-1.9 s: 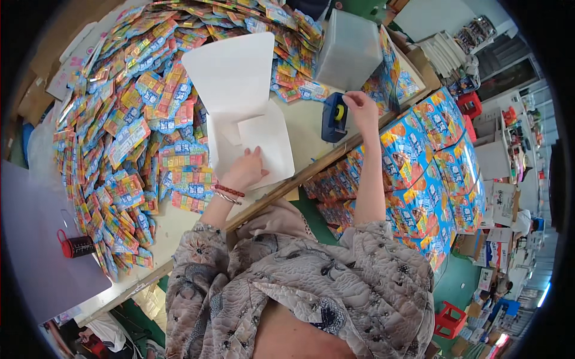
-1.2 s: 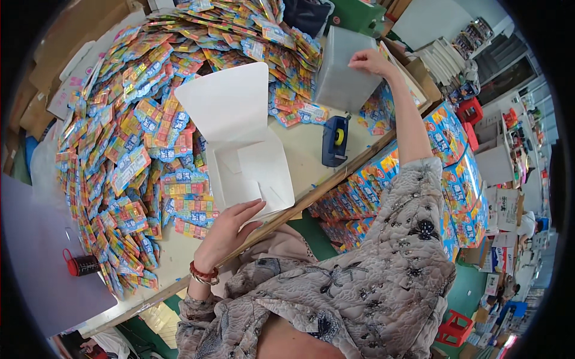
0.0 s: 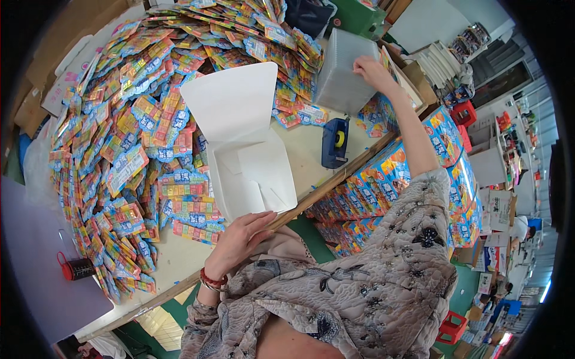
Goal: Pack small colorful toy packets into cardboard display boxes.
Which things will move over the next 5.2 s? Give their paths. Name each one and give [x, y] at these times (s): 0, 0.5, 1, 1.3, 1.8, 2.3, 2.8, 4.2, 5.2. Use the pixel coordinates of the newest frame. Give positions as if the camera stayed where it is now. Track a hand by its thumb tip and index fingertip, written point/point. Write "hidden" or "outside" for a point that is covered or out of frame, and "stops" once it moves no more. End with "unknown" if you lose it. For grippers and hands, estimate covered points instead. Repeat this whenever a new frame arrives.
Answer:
white cardboard display box: [244, 148] [244, 148] [244, 148] [244, 148] [247, 152] [259, 141] stops
clear ribbed plastic tray: [355, 56] [360, 27] [304, 183] [260, 174] [254, 182] [258, 178] stops
thick stack of colorful toy packets: [191, 210] [191, 210] [191, 210] [191, 210] [191, 210] [197, 205] [195, 218] [175, 223] [199, 252]
left hand: [270, 235]/[277, 215] [272, 243]/[276, 221] [225, 234]/[201, 175] [252, 215]/[224, 190] [280, 221]/[277, 208] [207, 226]/[173, 224] [190, 229]/[172, 229] [156, 249]/[159, 230] [194, 265]/[184, 253]
right hand: [356, 69]/[358, 68] [378, 15]/[379, 12] [297, 102]/[293, 89] [245, 139]/[240, 137] [260, 153]/[252, 145] [189, 187]/[189, 155] [192, 199]/[195, 190] [189, 206]/[191, 196] [215, 226]/[219, 188]

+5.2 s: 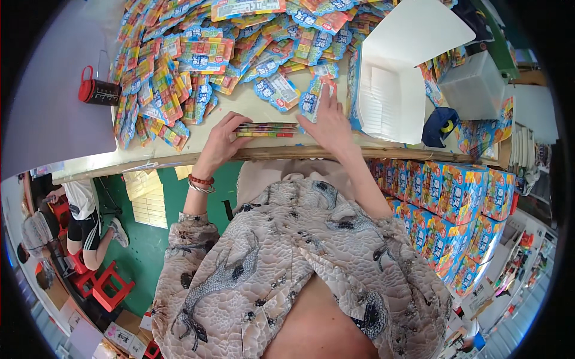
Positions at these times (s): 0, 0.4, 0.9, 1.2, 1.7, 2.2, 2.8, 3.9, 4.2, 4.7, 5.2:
thick stack of colorful toy packets: [265, 130] [260, 135] [264, 134] [264, 135] [260, 135] [256, 129] [263, 135] [254, 135] [255, 134] [261, 127] [263, 129]
colorful toy packet: [278, 92] [278, 92] [276, 91] [274, 91] [260, 126] hidden hidden hidden hidden hidden hidden
colorful toy packet: hidden hidden hidden hidden [301, 45] [301, 45] [309, 55] hidden hidden hidden hidden
colorful toy packet: hidden hidden hidden hidden hidden hidden hidden [299, 68] [274, 87] [260, 108] hidden
left hand: [249, 141]/[249, 122] [247, 150]/[243, 121] [253, 147]/[249, 124] [252, 147]/[249, 125] [251, 145]/[242, 116] [252, 141]/[235, 111] [251, 151]/[245, 120] [243, 155]/[235, 119] [245, 155]/[237, 118] [251, 147]/[232, 97] [251, 149]/[245, 108]
right hand: [299, 115]/[330, 84] [326, 113]/[326, 92] [281, 101]/[286, 76] [279, 106]/[287, 78] [281, 118]/[269, 110] [275, 106]/[269, 101] [307, 72]/[342, 52] [310, 89]/[297, 76] [280, 95]/[279, 77] [269, 98]/[277, 97] [340, 54]/[353, 56]

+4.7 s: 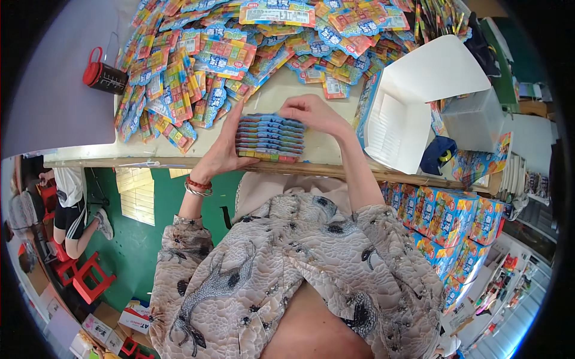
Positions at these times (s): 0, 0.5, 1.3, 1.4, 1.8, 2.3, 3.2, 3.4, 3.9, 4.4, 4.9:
thick stack of colorful toy packets: [270, 138] [273, 140] [271, 138] [270, 139] [270, 139] [274, 137] [279, 137] [279, 137] [277, 138] [280, 140] [409, 129]
left hand: [258, 156]/[246, 104] [258, 159]/[257, 117] [256, 160]/[248, 111] [257, 163]/[249, 114] [257, 161]/[249, 116] [261, 158]/[245, 97] [267, 161]/[248, 103] [267, 161]/[248, 103] [265, 165]/[246, 106] [267, 164]/[250, 109] [389, 153]/[405, 95]
right hand: [282, 110]/[289, 110] [353, 74]/[366, 77] [298, 85]/[297, 85] [309, 66]/[317, 63] [323, 71]/[339, 67] [320, 116]/[316, 109] [324, 127]/[315, 108] [317, 132]/[311, 112] [313, 130]/[309, 114] [314, 130]/[311, 114] [455, 149]/[449, 131]

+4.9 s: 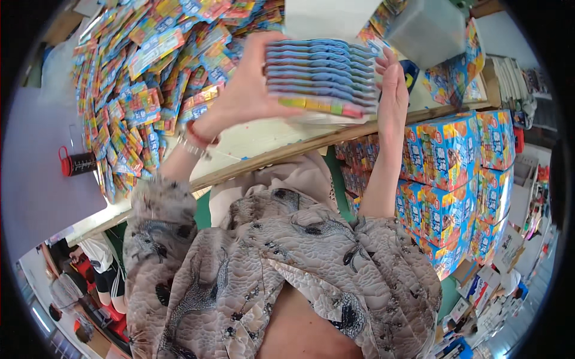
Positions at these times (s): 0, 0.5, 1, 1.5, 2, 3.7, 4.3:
white cardboard display box: [328, 45] [322, 59] [325, 61] [326, 56] [334, 54] [341, 24] [341, 24]
clear ribbed plastic tray: hidden hidden hidden hidden [326, 79] [335, 50] [335, 50]
thick stack of colorful toy packets: [320, 77] [326, 92] [324, 91] [324, 99] [337, 103] [334, 63] [334, 63]
thin stack of colorful toy packets: [201, 101] [201, 101] [201, 101] [201, 101] [201, 101] [192, 118] [210, 116]
left hand: [301, 116]/[286, 46] [309, 112]/[314, 65] [316, 111]/[309, 63] [302, 117]/[314, 73] [310, 100]/[324, 73] [202, 105]/[191, 106] [213, 116]/[178, 102]
right hand: [392, 67]/[383, 52] [360, 93]/[375, 77] [343, 109]/[340, 104] [342, 102]/[351, 93] [374, 83]/[379, 81] [241, 67]/[233, 72] [224, 115]/[214, 100]

